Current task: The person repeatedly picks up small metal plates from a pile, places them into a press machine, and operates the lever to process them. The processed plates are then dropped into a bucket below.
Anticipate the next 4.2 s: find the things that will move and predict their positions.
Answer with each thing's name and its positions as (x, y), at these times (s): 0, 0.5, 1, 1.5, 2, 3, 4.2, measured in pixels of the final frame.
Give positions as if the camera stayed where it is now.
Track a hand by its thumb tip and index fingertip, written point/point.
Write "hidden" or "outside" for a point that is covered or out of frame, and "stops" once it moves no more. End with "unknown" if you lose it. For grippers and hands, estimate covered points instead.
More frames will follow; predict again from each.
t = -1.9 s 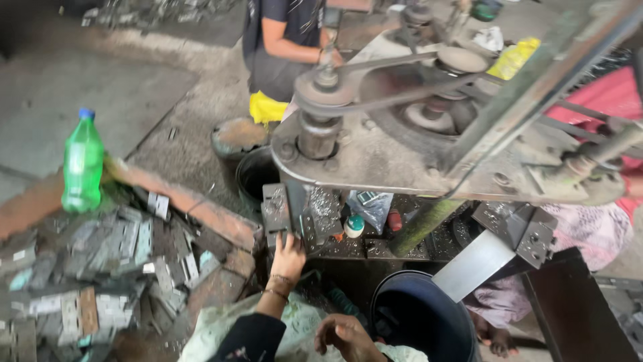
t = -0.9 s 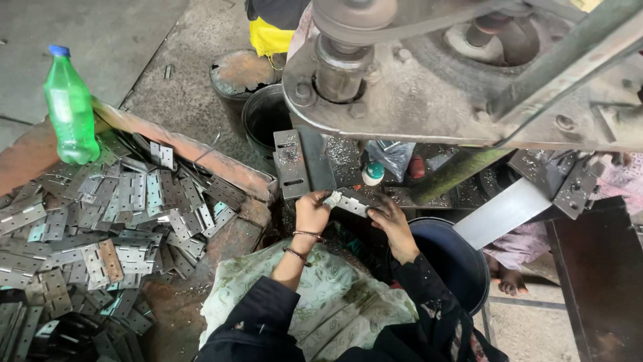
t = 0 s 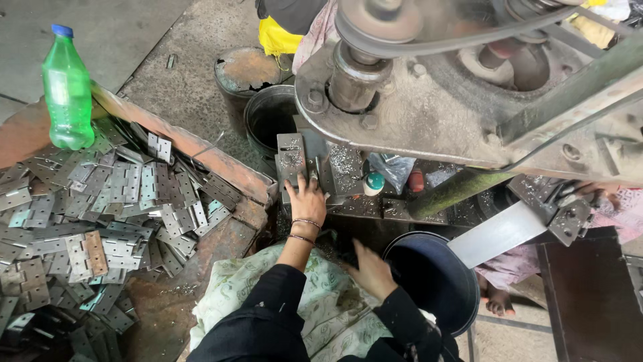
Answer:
steel hinge plate: (320, 173) (323, 171) (322, 163) (324, 152) (327, 143) (316, 137) (316, 137)
press lever with green-wrapped handle: (345, 256) (349, 264) (349, 261) (351, 259) (355, 260) (360, 251) (358, 252)
left hand: (320, 196)/(315, 192) (323, 191)/(318, 187) (319, 179)/(315, 174) (327, 184)/(322, 175) (337, 177)/(326, 165) (143, 248)/(104, 244) (201, 274)/(176, 266)
right hand: (347, 269)/(357, 238) (351, 274)/(357, 244) (349, 271)/(357, 240) (351, 267)/(360, 243) (355, 268)/(366, 244) (369, 260)/(378, 233) (367, 261)/(372, 235)

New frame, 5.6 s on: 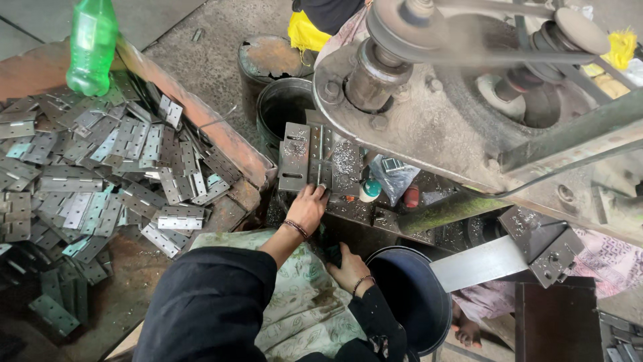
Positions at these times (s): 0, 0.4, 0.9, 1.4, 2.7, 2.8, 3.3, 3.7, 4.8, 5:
steel hinge plate: (320, 176) (317, 164) (316, 160) (322, 153) (318, 183) (318, 183) (325, 216) (329, 179) (321, 164) (322, 160)
left hand: (320, 206)/(324, 192) (320, 191)/(313, 186) (316, 182)/(312, 177) (315, 173)/(311, 169) (311, 212)/(310, 202) (308, 212)/(310, 198) (302, 212)/(309, 202) (309, 176)/(305, 157) (317, 185)/(314, 179) (317, 183)/(314, 175)
right hand: (328, 265)/(341, 240) (327, 268)/(341, 246) (328, 269)/(342, 246) (330, 270)/(344, 248) (327, 263)/(341, 246) (328, 264)/(341, 246) (331, 232)/(340, 214) (342, 204)/(344, 189) (329, 273)/(344, 254) (324, 270)/(339, 249)

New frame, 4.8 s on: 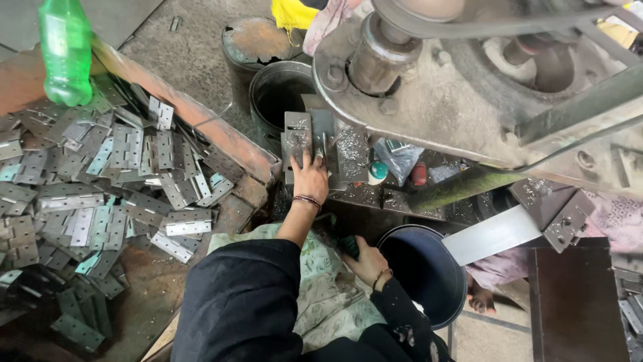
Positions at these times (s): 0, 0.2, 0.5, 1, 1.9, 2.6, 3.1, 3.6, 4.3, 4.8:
steel hinge plate: (327, 151) (327, 147) (328, 142) (328, 127) stops
steel hinge plate: (188, 222) (188, 222) (188, 222) (188, 222) hidden (191, 191) (324, 172) stops
press lever with green-wrapped handle: (347, 245) (344, 251) (350, 248) (351, 242) (362, 239) (349, 241) (349, 242) (349, 244) hidden hidden
left hand: (324, 173)/(320, 168) (325, 171)/(320, 163) (323, 164)/(318, 158) (330, 163)/(324, 153) (210, 204)/(196, 202) (203, 200)/(201, 176) (324, 201)/(338, 184) (326, 194)/(331, 182) (323, 199)/(320, 186) (324, 191)/(321, 179)
right hand: (345, 260)/(358, 239) (340, 257)/(353, 235) (347, 262)/(359, 240) (348, 255)/(360, 235) (357, 251)/(368, 232) (348, 255)/(358, 237) (346, 254)/(357, 236) (345, 256)/(356, 236) (329, 222)/(341, 184) (340, 229)/(352, 188)

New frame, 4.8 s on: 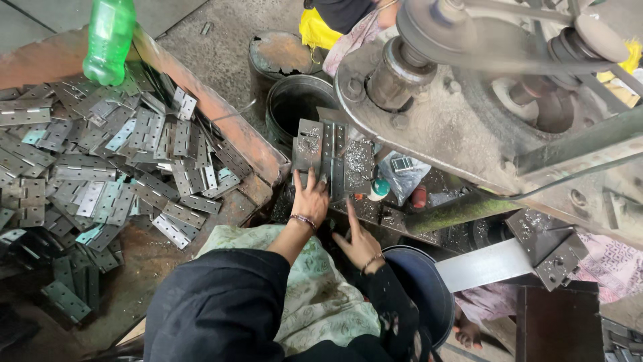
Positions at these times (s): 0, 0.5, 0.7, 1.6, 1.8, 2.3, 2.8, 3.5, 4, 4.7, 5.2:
steel hinge plate: (333, 177) (333, 164) (333, 163) (333, 148) (335, 144) (335, 142) (330, 185) (366, 195) (332, 176) (333, 166) (333, 160)
left hand: (324, 198)/(322, 188) (327, 190)/(325, 177) (328, 186)/(324, 177) (328, 168)/(326, 158) (330, 173)/(327, 162) (328, 169)/(329, 154) (320, 215)/(319, 204) (340, 193)/(345, 185) (314, 181)/(318, 165) (331, 183)/(326, 178) (331, 185)/(328, 176)
right hand: (335, 237)/(352, 199) (331, 271)/(345, 248) (340, 266)/(352, 243) (332, 265)/(347, 245) (339, 262)/(353, 240) (333, 266)/(348, 247) (337, 261)/(349, 241) (375, 209)/(382, 200) (333, 205)/(333, 189) (340, 268)/(351, 239) (340, 266)/(353, 241)

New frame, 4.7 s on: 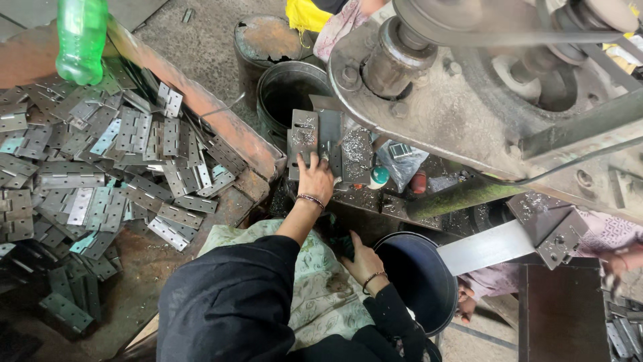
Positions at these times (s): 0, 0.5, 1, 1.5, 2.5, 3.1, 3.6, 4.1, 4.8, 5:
steel hinge plate: (331, 158) (331, 151) (332, 144) (333, 131) (331, 121) stops
steel hinge plate: (172, 231) (172, 231) (172, 231) (172, 231) (172, 231) (155, 228) (216, 160) (333, 164) (333, 148) (332, 144)
left hand: (329, 175)/(324, 170) (330, 178)/(327, 169) (328, 170)/(324, 164) (332, 167)/(328, 153) (210, 184)/(191, 177) (178, 224)/(143, 228) (227, 158)/(210, 148) (331, 195)/(327, 181) (336, 176)/(327, 169) (332, 169)/(326, 163)
right hand: (344, 261)/(353, 231) (344, 259)/(356, 233) (343, 259)/(356, 234) (344, 253)/(356, 230) (354, 251)/(363, 230) (349, 253)/(360, 229) (343, 252)/(354, 229) (343, 253)/(355, 229) (336, 255)/(350, 234) (344, 253)/(357, 231)

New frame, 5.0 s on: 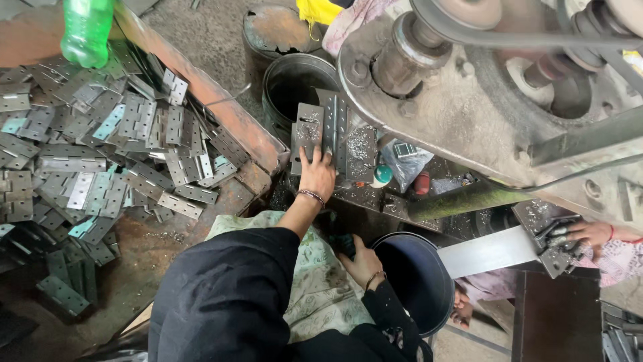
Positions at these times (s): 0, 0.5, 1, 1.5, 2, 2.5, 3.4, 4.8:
steel hinge plate: (335, 150) (335, 142) (336, 136) (338, 134) (333, 172) (340, 187) (334, 159) (336, 135)
left hand: (333, 175)/(327, 168) (331, 165)/(328, 155) (331, 166)/(328, 154) (330, 161)/(328, 147) (321, 202)/(322, 187) (331, 198)/(339, 183) (333, 182)/(328, 177) (331, 165)/(326, 156)
right hand: (341, 259)/(355, 238) (340, 260)/(354, 238) (339, 256)/(354, 236) (334, 259)/(349, 240) (338, 255)/(351, 236) (351, 234)/(361, 215) (341, 243)/(353, 220) (331, 261)/(347, 243)

